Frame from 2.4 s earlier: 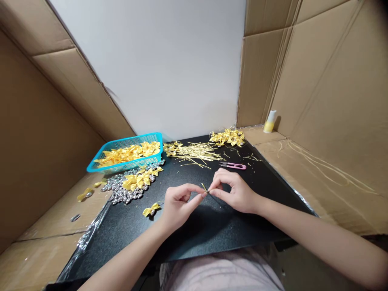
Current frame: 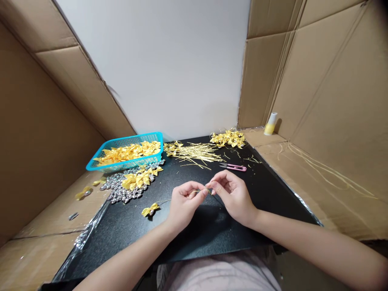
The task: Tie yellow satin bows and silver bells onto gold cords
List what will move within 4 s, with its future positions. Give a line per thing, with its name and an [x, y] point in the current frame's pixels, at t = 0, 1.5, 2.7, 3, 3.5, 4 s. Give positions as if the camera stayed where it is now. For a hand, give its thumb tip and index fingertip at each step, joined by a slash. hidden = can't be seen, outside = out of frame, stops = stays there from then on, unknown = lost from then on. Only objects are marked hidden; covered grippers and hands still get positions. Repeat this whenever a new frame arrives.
gold cord: [205, 190] [209, 185] [204, 184] [204, 183] [204, 179] [204, 183]
left hand: [208, 189]/[205, 195] [204, 189]/[204, 189] [201, 188]/[202, 191] [203, 186]/[201, 195] [205, 186]/[204, 192] [204, 185]/[205, 183]
right hand: [210, 182]/[212, 185] [210, 181]/[213, 184] [205, 189]/[205, 184] [207, 184]/[206, 188] [210, 179]/[207, 181] [207, 185]/[205, 188]

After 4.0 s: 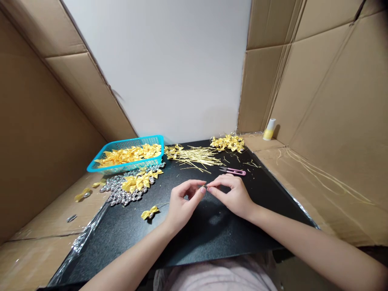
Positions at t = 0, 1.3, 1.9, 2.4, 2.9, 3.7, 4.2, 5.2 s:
gold cord: [205, 186] [209, 190] [216, 189] [212, 191] [212, 191] [213, 194] stops
left hand: [205, 189]/[206, 186] [206, 193]/[205, 196] [207, 191]/[205, 197] [206, 190]/[204, 195] [205, 189]/[202, 196] [205, 191]/[203, 195] [205, 193]/[204, 192] [204, 191]/[202, 198]
right hand: [208, 188]/[206, 191] [208, 192]/[213, 201] [208, 194]/[218, 198] [204, 198]/[205, 198] [207, 194]/[207, 197] [209, 192]/[209, 197] [207, 193]/[209, 197] [208, 196]/[212, 202]

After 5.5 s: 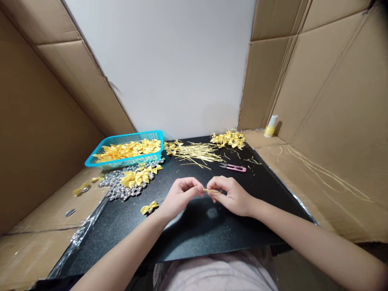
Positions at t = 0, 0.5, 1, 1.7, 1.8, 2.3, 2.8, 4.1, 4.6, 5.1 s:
gold cord: [212, 191] [211, 192] [207, 185] [207, 191] [213, 192] [212, 186] hidden [220, 200] [218, 200] [227, 215]
sewing needle with thread: hidden hidden hidden hidden hidden [208, 190] [207, 176] hidden hidden hidden
left hand: [204, 188]/[202, 194] [205, 189]/[201, 196] [201, 182]/[196, 193] [206, 190]/[208, 194] [206, 189]/[207, 195] [208, 193]/[205, 201] [209, 190]/[207, 192] stops
right hand: [208, 193]/[211, 198] [208, 194]/[212, 199] [212, 185]/[219, 193] [210, 196]/[218, 201] [209, 197]/[218, 203] [210, 183]/[206, 190] [211, 186]/[203, 181] [208, 185]/[209, 188] [209, 186]/[209, 190] [212, 187]/[211, 190]

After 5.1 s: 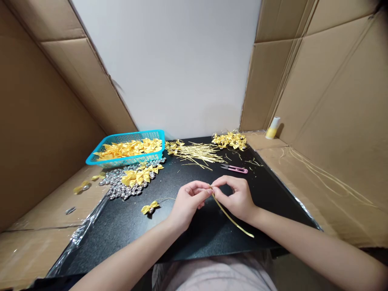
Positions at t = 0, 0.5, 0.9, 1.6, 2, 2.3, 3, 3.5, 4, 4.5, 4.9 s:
gold cord: [229, 217] [231, 226] [223, 228] [221, 239] [222, 237] [224, 232] [186, 221] [193, 225] [199, 229] [189, 226] [193, 230]
left hand: [214, 190]/[209, 191] [214, 192]/[210, 191] [215, 194]/[212, 191] [216, 198]/[205, 186] [216, 198]/[204, 186] [213, 195]/[203, 186] [209, 197]/[205, 189] [211, 197]/[204, 189] [206, 194]/[198, 184] [197, 187]/[188, 181] [202, 189]/[195, 181]
right hand: [215, 188]/[213, 191] [214, 190]/[212, 195] [215, 191]/[213, 196] [213, 198]/[212, 203] [213, 195]/[210, 198] [213, 194]/[211, 193] [210, 195]/[210, 196] [213, 192]/[215, 199] [215, 189]/[219, 195] [219, 178]/[222, 183] [220, 183]/[221, 187]

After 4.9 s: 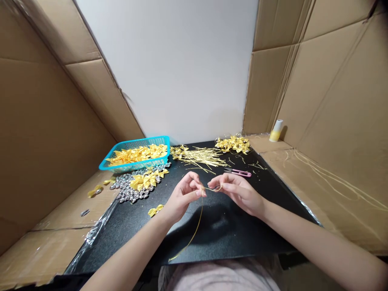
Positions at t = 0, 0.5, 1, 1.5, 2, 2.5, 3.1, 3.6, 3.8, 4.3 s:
gold cord: [196, 231] [200, 231] [207, 242] [211, 241] [198, 244] [186, 235] [199, 242] [196, 234] [195, 232] [197, 234]
sewing needle with thread: hidden hidden [215, 209] [227, 175] [221, 191] [213, 211] [212, 210] hidden hidden hidden
left hand: [204, 191]/[198, 184] [206, 191]/[199, 185] [214, 198]/[206, 191] [215, 201]/[206, 193] [209, 201]/[206, 193] [211, 200]/[207, 196] [214, 200]/[208, 196] [215, 202]/[210, 198] [215, 204]/[211, 200] [214, 201]/[211, 202]
right hand: [222, 186]/[223, 190] [223, 182]/[221, 181] [213, 193]/[215, 199] [228, 171]/[228, 177] [217, 191]/[214, 187] [214, 196]/[214, 200] [216, 195]/[215, 201] [217, 198]/[218, 203] [218, 197]/[219, 202] [219, 196]/[220, 200]

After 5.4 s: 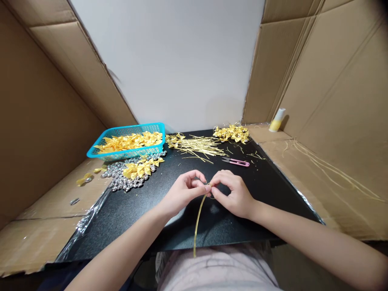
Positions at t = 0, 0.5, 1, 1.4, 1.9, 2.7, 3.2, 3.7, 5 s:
gold cord: [197, 223] [190, 218] [181, 219] [188, 214] [194, 206] [178, 209] [203, 187] [184, 212] [212, 190]
sewing needle with thread: hidden hidden hidden hidden [202, 193] [201, 201] hidden hidden [214, 180]
left hand: [213, 187]/[205, 185] [213, 186]/[205, 185] [210, 187]/[207, 191] [209, 189]/[210, 187] [205, 183]/[199, 190] [206, 188]/[202, 193] [204, 190]/[194, 194] [208, 186]/[203, 191] [209, 187]/[208, 193]
right hand: [211, 187]/[212, 194] [211, 185]/[210, 191] [210, 186]/[210, 192] [211, 186]/[211, 192] [211, 188]/[212, 195] [210, 187]/[208, 187] [216, 181]/[216, 187] [216, 185]/[221, 193] [212, 193]/[233, 198]

